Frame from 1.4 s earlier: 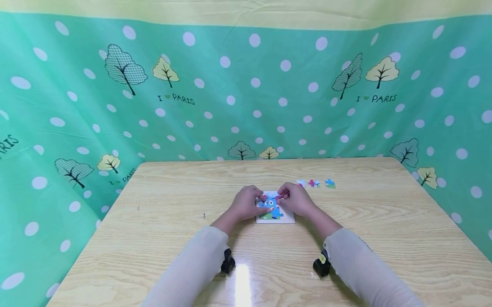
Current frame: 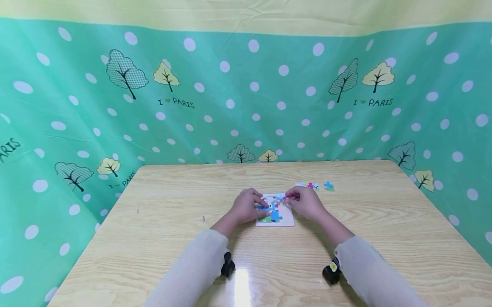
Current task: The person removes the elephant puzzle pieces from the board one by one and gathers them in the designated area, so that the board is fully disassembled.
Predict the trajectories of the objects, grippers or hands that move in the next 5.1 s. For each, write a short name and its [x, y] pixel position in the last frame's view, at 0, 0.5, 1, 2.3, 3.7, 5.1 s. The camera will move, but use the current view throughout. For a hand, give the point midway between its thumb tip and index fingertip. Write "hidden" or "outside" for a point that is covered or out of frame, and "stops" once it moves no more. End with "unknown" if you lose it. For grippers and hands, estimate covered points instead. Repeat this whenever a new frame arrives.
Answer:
light blue puzzle piece with red tabs: [281, 199] [289, 198] [299, 198] [301, 198] hidden [304, 198]
right hand: [284, 200] [293, 200] [303, 201] [306, 202] [290, 197] [269, 210]

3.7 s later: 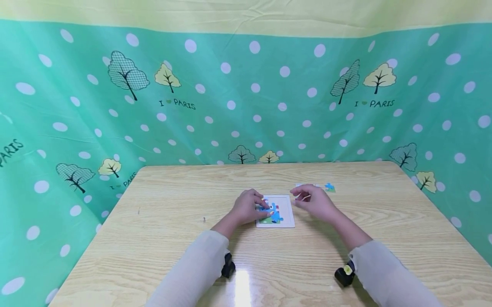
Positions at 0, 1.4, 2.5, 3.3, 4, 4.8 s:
puzzle piece with elephant eye: [274, 208] [273, 207] [274, 208] [274, 205] [286, 203] [302, 199]
right hand: [291, 199] [270, 211] [271, 213] [275, 204] [285, 201] [303, 200]

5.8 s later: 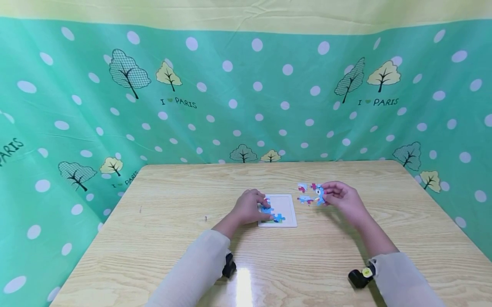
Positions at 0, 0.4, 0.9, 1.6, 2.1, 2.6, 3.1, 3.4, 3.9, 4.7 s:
right hand: [321, 193] [325, 193] [325, 195] [323, 198] [323, 200] [320, 195] [315, 195] [312, 194] [304, 199] [289, 209]

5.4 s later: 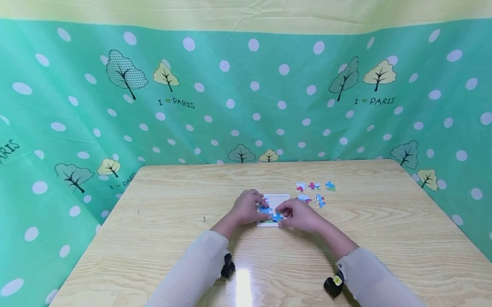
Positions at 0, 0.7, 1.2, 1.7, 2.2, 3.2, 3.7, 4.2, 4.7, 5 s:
blue and green elephant body puzzle piece: [277, 217] [277, 217] [277, 217] [276, 214] [281, 212] [300, 209] [310, 207] [322, 205] [334, 201] [336, 199]
right hand: [274, 219] [275, 220] [276, 220] [278, 215] [284, 212] [303, 209] [313, 208] [325, 206] [337, 200] [340, 196]

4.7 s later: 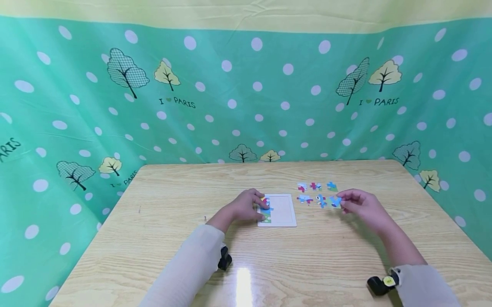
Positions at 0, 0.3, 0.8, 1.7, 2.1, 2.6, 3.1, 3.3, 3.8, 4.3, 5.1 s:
right hand: [339, 201] [341, 197] [340, 199] [339, 200] [337, 199] [326, 196] [314, 196] [308, 196] [295, 196] [278, 196] [267, 206]

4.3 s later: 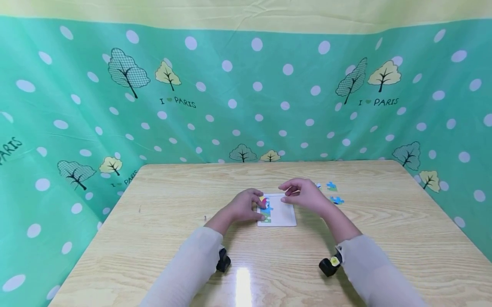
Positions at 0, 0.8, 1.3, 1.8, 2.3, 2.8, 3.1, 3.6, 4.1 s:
puzzle piece with red and yellow ball: [265, 200] [265, 200] [266, 201] [266, 199] [272, 199] [278, 199] [281, 200] [288, 202] [298, 208]
right hand: [278, 195] [267, 206] [268, 207] [268, 205] [274, 203] [282, 202] [285, 204] [292, 206] [302, 212]

